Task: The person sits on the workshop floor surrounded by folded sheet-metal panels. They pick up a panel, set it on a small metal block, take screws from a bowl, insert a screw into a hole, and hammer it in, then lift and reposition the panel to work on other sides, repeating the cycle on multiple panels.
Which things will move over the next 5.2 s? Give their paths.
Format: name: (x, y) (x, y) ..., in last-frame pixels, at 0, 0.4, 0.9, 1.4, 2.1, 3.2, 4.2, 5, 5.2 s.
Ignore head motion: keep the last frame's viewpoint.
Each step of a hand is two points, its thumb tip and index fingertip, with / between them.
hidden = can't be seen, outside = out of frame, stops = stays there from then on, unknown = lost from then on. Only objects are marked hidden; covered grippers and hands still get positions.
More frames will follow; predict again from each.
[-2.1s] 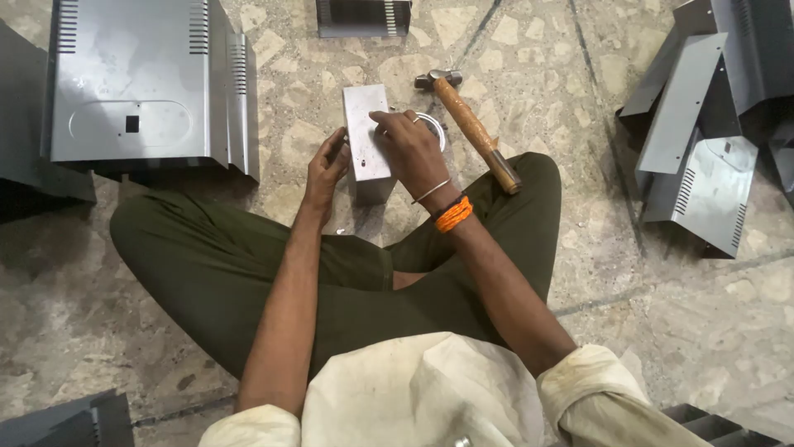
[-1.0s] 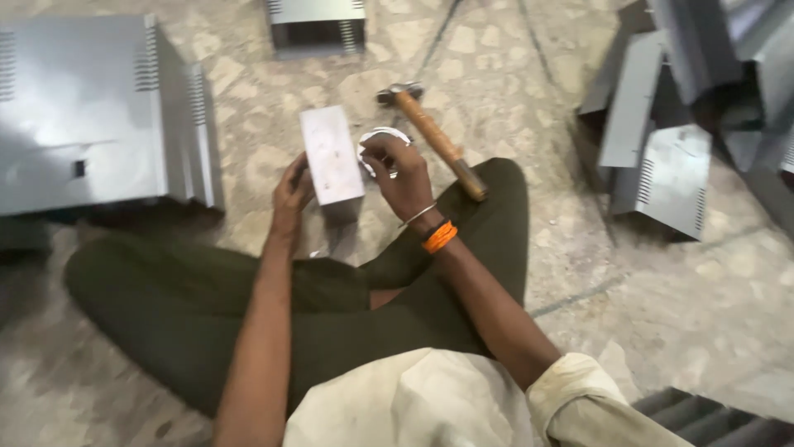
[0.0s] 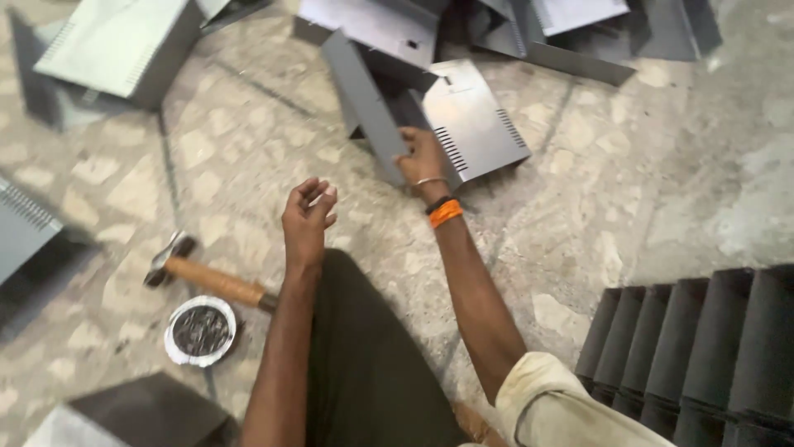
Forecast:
folded grey vented metal panel: (372, 109) (343, 178) (353, 205) (389, 230) (379, 237) (366, 224) (352, 227) (364, 243) (363, 250)
folded grey vented metal panel: (474, 122) (474, 122) (474, 122) (473, 158) (405, 223) (380, 220) (365, 228) (376, 244) (375, 250)
folded grey vented metal panel: (370, 27) (370, 27) (370, 27) (370, 27) (370, 27) (405, 199) (390, 220) (397, 237) (397, 242)
folded grey vented metal panel: hidden (347, 72) (347, 72) (347, 72) (347, 72) (347, 72) outside (429, 233) (432, 238)
left hand: (331, 194)/(320, 179) (379, 179)/(334, 175) (368, 208)/(330, 197) (375, 213)/(337, 202) (391, 224)/(342, 214) (372, 218)/(337, 217) (378, 233)/(327, 219) (379, 242)/(341, 240) (379, 250)/(339, 246)
right hand: (394, 158)/(400, 131) (370, 248)/(367, 235) (475, 196)/(525, 186) (477, 223)/(486, 219) (465, 221)/(469, 197) (399, 199)/(397, 204) outside (476, 190)/(453, 195) (462, 232)/(466, 217)

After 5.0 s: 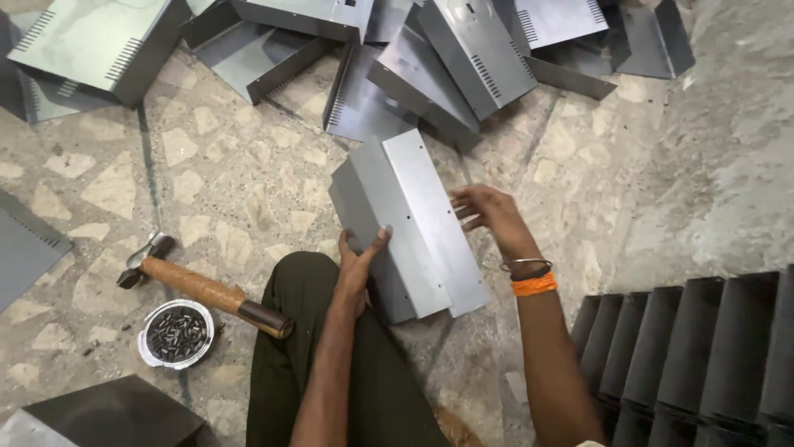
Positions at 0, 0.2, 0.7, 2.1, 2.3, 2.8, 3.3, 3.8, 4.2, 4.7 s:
folded grey vented metal panel: (366, 236) (363, 245) (296, 210) (186, 211) (193, 204) (185, 223) (180, 210) (120, 190) stops
folded grey vented metal panel: (378, 236) (375, 244) (311, 200) (191, 202) (198, 197) (191, 215) (190, 202) (131, 180) stops
folded grey vented metal panel: (399, 230) (398, 237) (333, 181) (197, 196) (204, 191) (201, 207) (199, 196) (140, 171) stops
folded grey vented metal panel: (434, 221) (434, 230) (369, 160) (203, 187) (207, 183) (213, 199) (211, 187) (148, 163) stops
folded grey vented metal panel: (366, 99) (366, 99) (366, 99) (318, 67) (208, 87) (164, 170) (159, 169) (117, 134) (102, 101) (109, 121)
folded grey vented metal panel: (422, 87) (422, 87) (422, 87) (422, 87) (422, 87) (422, 87) (289, 73) (170, 105) (160, 59) (152, 68)
folded grey vented metal panel: (310, 15) (310, 15) (310, 15) (310, 15) (310, 15) (310, 15) (310, 15) (310, 15) (279, 7) (215, 81)
left hand: (383, 233)/(342, 234) (382, 241)/(341, 239) (316, 213)/(274, 207) (168, 177)/(123, 186) (120, 173)/(117, 176) (208, 173)/(99, 159) (212, 173)/(120, 155) (259, 137)/(222, 91) (247, 124)/(208, 68) (256, 110)/(183, 30)
right hand: (476, 188)/(454, 193) (457, 233)/(461, 220) (372, 178)/(381, 168) (339, 86)/(330, 71) (293, 129)/(277, 103) (411, 129)/(416, 103) (297, 25)/(302, 40) (195, 32)/(202, 69) (257, 41)/(256, 24) (282, 116)/(268, 109)

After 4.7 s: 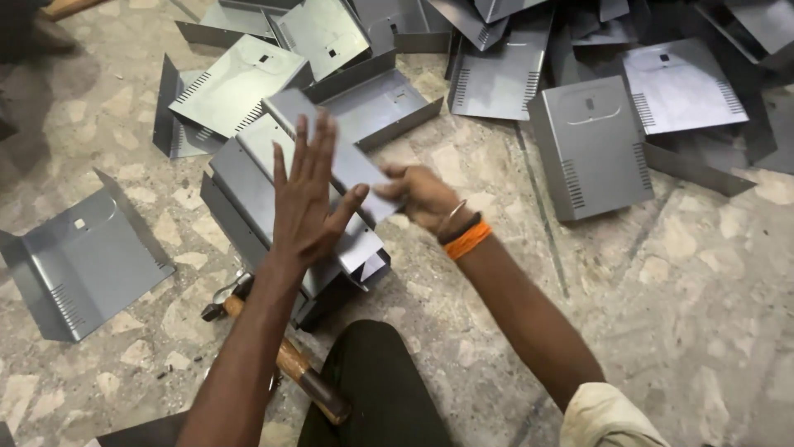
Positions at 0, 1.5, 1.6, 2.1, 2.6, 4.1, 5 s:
folded grey vented metal panel: (248, 236) (244, 225) (226, 217) (50, 223) outside hidden hidden
folded grey vented metal panel: (258, 227) (251, 212) (233, 204) (52, 204) outside hidden hidden
folded grey vented metal panel: (267, 221) (256, 201) (236, 193) (54, 191) outside hidden hidden
folded grey vented metal panel: (273, 215) (259, 192) (239, 184) (53, 181) outside hidden hidden
folded grey vented metal panel: (254, 199) (262, 175) (244, 167) (37, 166) outside hidden hidden
folded grey vented metal panel: (304, 192) (284, 187) (263, 177) outside outside hidden hidden
folded grey vented metal panel: (335, 155) (288, 187) (262, 181) outside outside hidden hidden
folded grey vented metal panel: (378, 109) (378, 109) (378, 109) (378, 109) (378, 109) (316, 218) (368, 166)
left hand: (365, 184)/(319, 116) (367, 195)/(356, 152) (347, 182)/(334, 139) (142, 155)/(115, 110) outside (284, 182)/(255, 202) (331, 130)/(310, 125)
right hand: (383, 181)/(372, 172) (358, 218)/(365, 209) (348, 216)/(359, 209) (207, 201)/(203, 197) (25, 273)/(37, 258) (280, 111)/(279, 123) (438, 71)/(449, 64)

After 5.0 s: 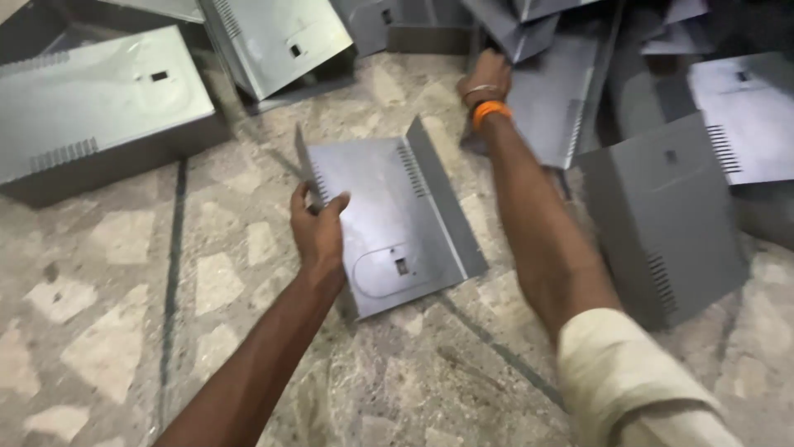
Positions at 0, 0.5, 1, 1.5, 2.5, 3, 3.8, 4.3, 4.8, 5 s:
folded grey vented metal panel: (387, 221) (316, 255) (322, 320) (387, 349) (401, 372) (399, 392) (390, 373) outside outside outside
folded grey vented metal panel: (546, 99) (512, 180) (521, 284) (482, 331) (407, 355) (407, 374) (399, 362) outside outside outside
folded grey vented metal panel: (664, 217) (664, 217) (664, 217) (664, 217) (530, 399) (522, 399) (396, 325) outside (275, 437) outside
folded grey vented metal panel: (509, 27) (509, 27) (509, 27) (509, 27) (509, 27) (509, 27) (509, 27) (509, 27) (443, 234) (381, 364)
folded grey vented metal panel: hidden (558, 230) (558, 230) (558, 230) (558, 230) (558, 230) (558, 230) (558, 230) (529, 202) (451, 288)
left hand: (346, 196)/(310, 181) (274, 251)/(235, 229) (287, 309)/(235, 284) (369, 331)/(304, 309) (391, 352)/(338, 315) (397, 363)/(354, 316) (351, 355)/(308, 325) (142, 439)/(185, 392) (185, 415)/(199, 391) (114, 403)/(60, 392)
right hand: (467, 78)/(481, 68) (461, 177)/(474, 167) (489, 296)/(495, 289) (511, 388)/(498, 372) (534, 423)/(593, 366) outside/(624, 393) (456, 339)/(467, 322) (363, 322)/(348, 305) (451, 249)/(453, 244) (430, 317)/(430, 323)

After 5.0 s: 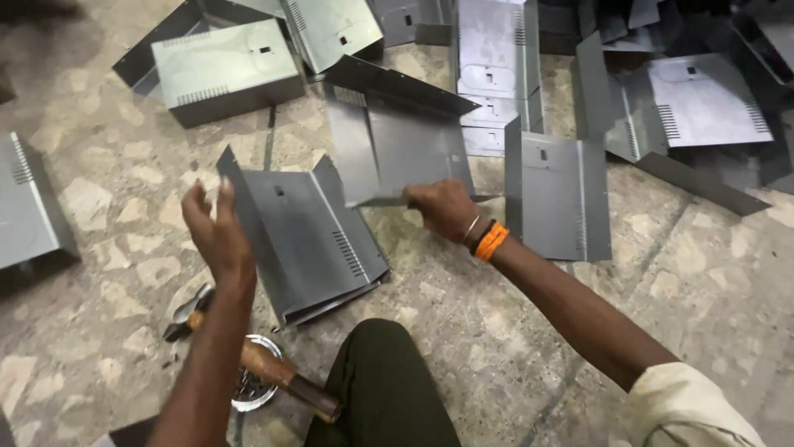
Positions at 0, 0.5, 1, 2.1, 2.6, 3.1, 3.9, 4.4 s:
folded grey vented metal panel: (372, 147) (296, 259) (295, 225) (283, 247) (281, 317) stops
folded grey vented metal panel: (416, 130) (286, 192) (276, 191) (262, 228) (280, 244) (299, 261) stops
folded grey vented metal panel: (558, 196) (558, 196) (559, 199) (304, 212) hidden hidden outside outside
left hand: (228, 185)/(194, 187) (271, 201)/(223, 177) (298, 198)/(223, 176) (278, 247)/(251, 229) unknown
right hand: (414, 199)/(413, 204) (367, 224)/(356, 216) (501, 199)/(524, 170) (328, 195)/(325, 161) (110, 396)/outside (220, 327)/(181, 321) outside/(240, 401) outside/(242, 401)

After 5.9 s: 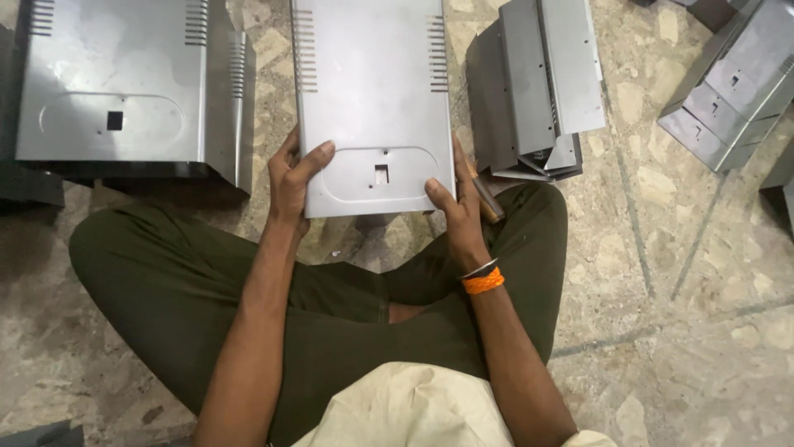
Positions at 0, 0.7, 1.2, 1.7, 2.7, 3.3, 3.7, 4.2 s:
wooden-handled hammer: (484, 199) (484, 199) (460, 153) (476, 53) (435, 210) (520, 140) (460, 195) (446, 195)
folded grey vented metal panel: (375, 106) (378, 109) (376, 115) (370, 114) (371, 114) (376, 116) (370, 119) (368, 121)
right hand: (430, 183)/(451, 135) (433, 183)/(452, 135) (457, 146)/(459, 139) (465, 78)/(473, 83) (433, 257)/(446, 249) (500, 211)/(502, 205) (453, 230)/(463, 227) (437, 233)/(448, 236)

